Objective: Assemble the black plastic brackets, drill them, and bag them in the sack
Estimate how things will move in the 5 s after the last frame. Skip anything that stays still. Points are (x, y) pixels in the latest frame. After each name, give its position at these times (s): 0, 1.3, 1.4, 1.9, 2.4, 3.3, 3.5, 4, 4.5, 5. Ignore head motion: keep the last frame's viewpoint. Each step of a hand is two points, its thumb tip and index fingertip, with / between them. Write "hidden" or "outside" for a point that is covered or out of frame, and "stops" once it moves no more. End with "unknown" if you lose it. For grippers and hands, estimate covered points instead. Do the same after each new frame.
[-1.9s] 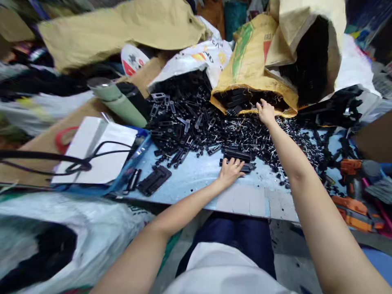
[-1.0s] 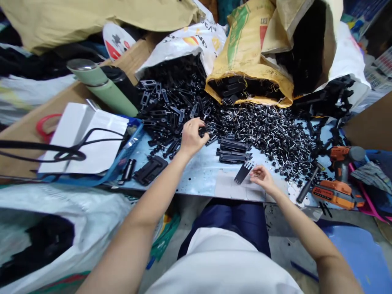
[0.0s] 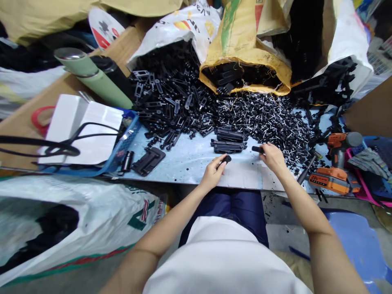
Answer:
long black plastic channel bar: (258, 149) (233, 160) (235, 168) (237, 173) (236, 173) (233, 177) (228, 176) (228, 173) stops
short black slotted link: (225, 160) (226, 159) (222, 167) hidden hidden hidden hidden hidden hidden hidden
black plastic lever strip: hidden hidden hidden (311, 115) (302, 129) (265, 182) (252, 182) (248, 184) (246, 179) (245, 176)
left hand: (225, 162)/(228, 155) (225, 161)/(225, 152) (226, 167)/(225, 156) (233, 174)/(240, 172) (235, 174)/(241, 171) (238, 168)/(240, 173) (241, 169)/(240, 167) (243, 194)/(241, 173) (238, 184)/(237, 170) (242, 185)/(239, 172)
right hand: (255, 154)/(251, 150) (236, 161)/(234, 148) (269, 130)/(269, 123) (308, 120)/(316, 121) unknown

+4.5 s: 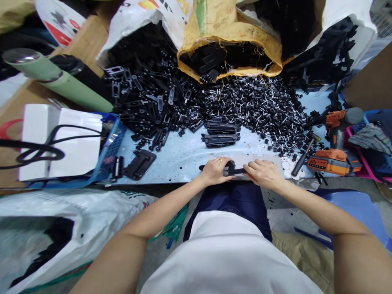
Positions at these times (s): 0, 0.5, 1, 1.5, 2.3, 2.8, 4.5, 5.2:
long black plastic channel bar: (220, 167) (220, 166) (226, 161) (226, 161) (227, 161) (231, 161) (231, 169) (231, 168)
black plastic lever strip: (239, 171) (239, 169) (243, 167) (247, 166) (243, 168) (240, 168) (242, 174) (239, 174)
left hand: (235, 177)/(232, 163) (238, 177)/(235, 164) (181, 134)/(182, 131) (208, 151)/(204, 161) (214, 156)/(209, 154) (227, 164)/(227, 156) unknown
right hand: (244, 172)/(244, 169) (245, 169)/(246, 165) (247, 161)/(248, 157) (232, 110)/(232, 108) (238, 154)/(240, 157) (239, 159)/(238, 159) (238, 180)/(245, 165) (238, 174)/(251, 171)

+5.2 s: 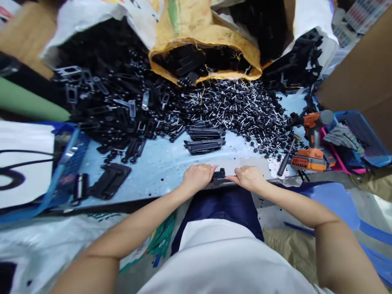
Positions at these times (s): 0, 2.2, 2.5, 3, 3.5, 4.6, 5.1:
long black plastic channel bar: (217, 174) (201, 160) stops
long black plastic channel bar: hidden (196, 83) (227, 131) (237, 159) (243, 156) (219, 167) (217, 166)
short black slotted link: hidden hidden (128, 100) (210, 170) (209, 168) (212, 170) (211, 166)
left hand: (215, 168)/(208, 174) (147, 103)/(139, 99) (134, 100)/(130, 99) (211, 172)/(211, 167) (207, 173)/(212, 164) (212, 172)/(216, 162) (211, 171)/(215, 158)
right hand: (225, 180)/(237, 176) (194, 83)/(196, 81) (235, 145)/(234, 132) (242, 153)/(248, 147) (242, 157)/(245, 147) (221, 169)/(213, 156) (220, 169)/(212, 153)

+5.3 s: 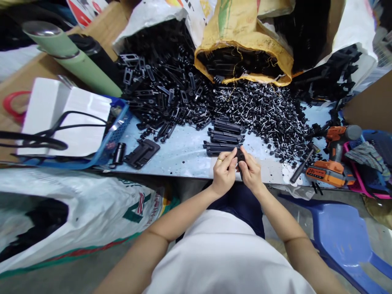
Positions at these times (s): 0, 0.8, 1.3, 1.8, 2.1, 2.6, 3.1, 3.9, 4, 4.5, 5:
long black plastic channel bar: (239, 157) (233, 168) (232, 166) (229, 166) (227, 167) (233, 165) (240, 167) (236, 165) (236, 165) (242, 167) (240, 210)
short black slotted link: (233, 161) (225, 177) hidden hidden hidden hidden (229, 175) (227, 172) (226, 172) hidden hidden
black plastic lever strip: hidden hidden (264, 151) (248, 177) (248, 174) (257, 174) (259, 174) (251, 174) (250, 174) (252, 174) (260, 221)
left hand: (233, 159)/(238, 147) (223, 169)/(223, 157) (232, 168)/(236, 163) (244, 177)/(243, 165) (243, 179)/(241, 166) (258, 168)/(259, 160) (254, 147)/(252, 149) (225, 159)/(221, 155) (224, 160)/(219, 156) (244, 170)/(235, 165) (224, 206)/(247, 189)
right hand: (241, 162)/(238, 145) (308, 115)/(309, 115) (268, 156)/(271, 152) (249, 181)/(252, 178) (249, 177)/(251, 173) (254, 177)/(256, 173) (271, 155)/(268, 153) (251, 164)/(248, 164) (249, 166)/(246, 165) (252, 175)/(262, 174) (238, 185)/(225, 179)

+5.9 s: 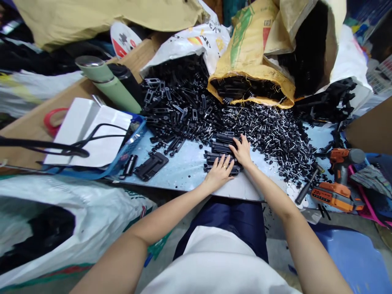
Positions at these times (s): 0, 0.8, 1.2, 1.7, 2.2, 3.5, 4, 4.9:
long black plastic channel bar: hidden (234, 102) (262, 156) (260, 175) (259, 181) (264, 185) (252, 197) (237, 187)
short black slotted link: hidden hidden (203, 140) (223, 156) (247, 175) (257, 180) (237, 188) hidden
left hand: (232, 177)/(233, 161) (206, 143)/(205, 142) (202, 140)/(202, 137) (205, 146)/(202, 146) (247, 177)/(252, 168) (255, 182)/(262, 171) (241, 186)/(237, 175) (228, 185)/(234, 183)
right hand: (229, 144)/(231, 138) (232, 107)/(235, 104) (267, 169)/(269, 160) (259, 179)/(260, 171) (261, 171)/(252, 165) (257, 188)/(258, 170) (270, 161)/(272, 153) (281, 184)/(272, 176)

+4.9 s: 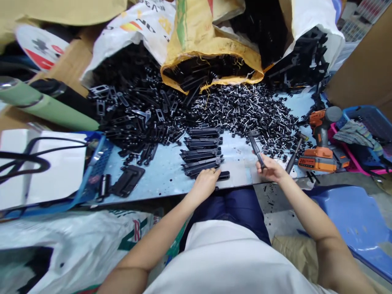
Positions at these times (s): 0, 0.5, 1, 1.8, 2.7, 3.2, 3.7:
black plastic lever strip: (256, 149) (247, 151) (247, 151) (235, 180) (249, 177) (249, 177) (241, 178)
left hand: (212, 176)/(219, 172) (214, 176)/(221, 170) (225, 177)/(227, 170) (231, 183)/(228, 171) (235, 133)/(237, 132) (201, 170)/(205, 167) (207, 174)/(209, 176)
right hand: (261, 161)/(254, 156) (252, 160)/(252, 157) (247, 157)/(249, 153) (235, 185)/(239, 180) (247, 156)/(248, 154) (245, 158)/(242, 158) (237, 171)/(236, 174)

